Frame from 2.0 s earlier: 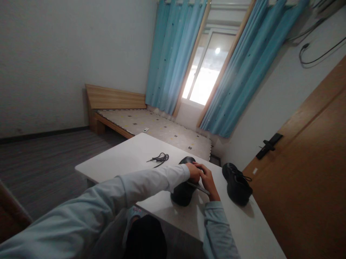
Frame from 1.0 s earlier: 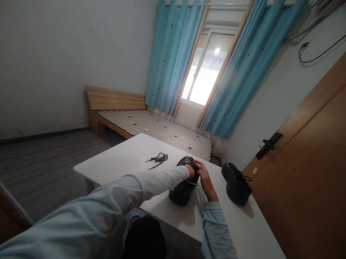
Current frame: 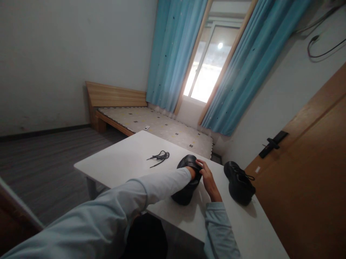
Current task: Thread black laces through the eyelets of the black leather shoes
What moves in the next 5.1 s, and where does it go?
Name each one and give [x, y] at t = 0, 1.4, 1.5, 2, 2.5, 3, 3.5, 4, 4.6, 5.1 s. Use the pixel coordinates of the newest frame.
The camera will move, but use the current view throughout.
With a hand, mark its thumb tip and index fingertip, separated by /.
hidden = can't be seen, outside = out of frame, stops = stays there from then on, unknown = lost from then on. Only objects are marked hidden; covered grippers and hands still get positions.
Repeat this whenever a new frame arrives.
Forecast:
black shoelace: [161, 156] [161, 156] [161, 156] [161, 156] [161, 156] [161, 156] [167, 155] [166, 156] [168, 164] [171, 168]

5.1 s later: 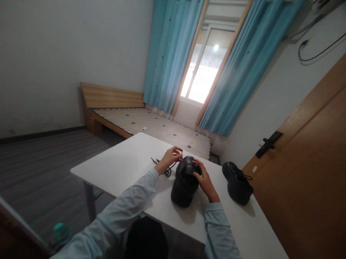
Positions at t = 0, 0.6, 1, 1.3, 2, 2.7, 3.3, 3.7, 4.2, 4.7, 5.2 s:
black shoelace: [168, 170] [159, 163] [159, 161] [158, 161] [159, 161] [161, 162] [163, 162] [163, 162] [164, 162] [177, 164] [167, 159]
left hand: [183, 156]/[182, 152] [181, 159]/[182, 160] [180, 158]/[182, 160] [180, 158]/[182, 160] [181, 160]/[184, 161] [183, 161]/[186, 161] [189, 158]/[192, 159] [189, 158]/[189, 161] [187, 152]/[187, 155] [195, 144]/[194, 147] [198, 161]/[198, 163]
right hand: [195, 173]/[194, 161] [196, 173]/[192, 159] [195, 173]/[187, 159] [194, 173]/[187, 158] [191, 164]/[189, 160] [190, 162]/[188, 163] [193, 159]/[192, 159] [193, 157]/[192, 159] [199, 162]/[196, 160] [199, 164]/[197, 163] [202, 166]/[201, 163]

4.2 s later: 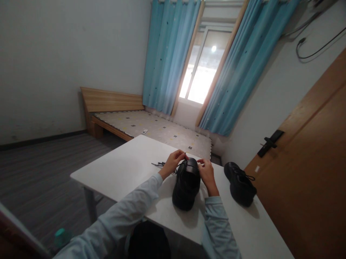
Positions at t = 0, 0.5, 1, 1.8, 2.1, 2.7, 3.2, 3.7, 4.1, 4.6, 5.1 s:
black shoelace: [163, 165] [176, 167] [167, 162] [169, 163] [169, 162] [169, 161] [169, 162] [174, 167] [173, 165] [173, 166] [175, 163]
left hand: [186, 154]/[187, 158] [195, 146]/[194, 149] [198, 164]/[198, 165] [199, 166]/[197, 166] [200, 166]/[197, 165] [198, 165]/[196, 167] [198, 166]/[200, 164] [188, 156]/[188, 153] [170, 157]/[170, 157] [164, 167]/[161, 165] [163, 143]/[163, 143]
right hand: [199, 164]/[197, 162] [200, 166]/[197, 166] [203, 168]/[201, 165] [204, 170]/[201, 164] [204, 169]/[201, 165] [198, 166]/[200, 170] [199, 167]/[200, 171] [208, 167]/[207, 170] [211, 164]/[211, 167] [216, 162]/[215, 167] [230, 163]/[227, 166]

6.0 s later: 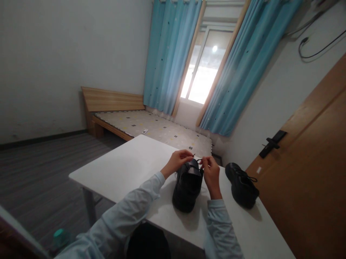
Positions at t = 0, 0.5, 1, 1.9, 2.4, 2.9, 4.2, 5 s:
black shoelace: [197, 160] [196, 160] [195, 160] [198, 164] [199, 157] [201, 155] [193, 158] [206, 149]
left hand: [194, 159]/[192, 156] [196, 163]/[195, 163] [196, 163]/[195, 163] [192, 156]/[189, 158] [191, 156]/[188, 157] [190, 154]/[187, 156] [193, 152]/[193, 152] [215, 131]/[216, 129]
right hand: [204, 157]/[202, 162] [197, 159]/[196, 164] [197, 160]/[196, 161] [201, 169]/[201, 169] [209, 158]/[209, 161] [211, 159]/[211, 160] [187, 169]/[190, 162] [187, 170]/[200, 159]

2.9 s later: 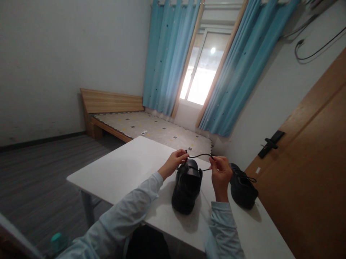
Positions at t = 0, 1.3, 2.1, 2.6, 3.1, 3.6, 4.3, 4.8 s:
black shoelace: [200, 155] [192, 158] [205, 149] [209, 149] [209, 142] [200, 143] [174, 165] [171, 168]
left hand: [189, 154]/[186, 156] [191, 152]/[192, 152] [213, 131]/[214, 129] [223, 119]/[223, 119] [228, 101]/[227, 102] [205, 106]/[206, 107] [186, 149]/[186, 149] [183, 163]/[183, 163]
right hand: [210, 159]/[210, 160] [186, 169]/[189, 162] [186, 171]/[199, 160] [185, 172]/[198, 161] [184, 174]/[197, 163] [185, 175]/[199, 164] [187, 172]/[191, 166] [186, 172]/[187, 168]

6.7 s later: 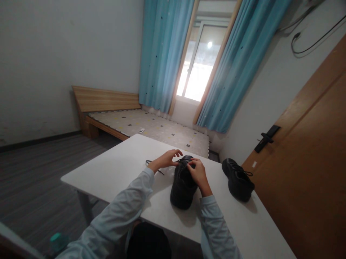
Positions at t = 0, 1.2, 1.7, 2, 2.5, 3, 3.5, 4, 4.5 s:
black shoelace: [180, 161] [186, 155] [204, 160] [205, 160] [207, 166] [208, 167] [203, 171] [200, 173] [200, 172]
left hand: [180, 164]/[182, 157] [179, 153]/[178, 154] [186, 162]/[184, 159] [188, 173]/[191, 160] [186, 171]/[190, 160] [194, 169]/[201, 166] [189, 168]/[195, 169] stops
right hand: [188, 164]/[186, 165] [204, 157]/[203, 159] [229, 155]/[229, 158] [237, 158]/[236, 161] [245, 164]/[247, 169] [234, 157]/[232, 157] [206, 161]/[207, 165] [196, 166]/[197, 171] [197, 168]/[198, 171]

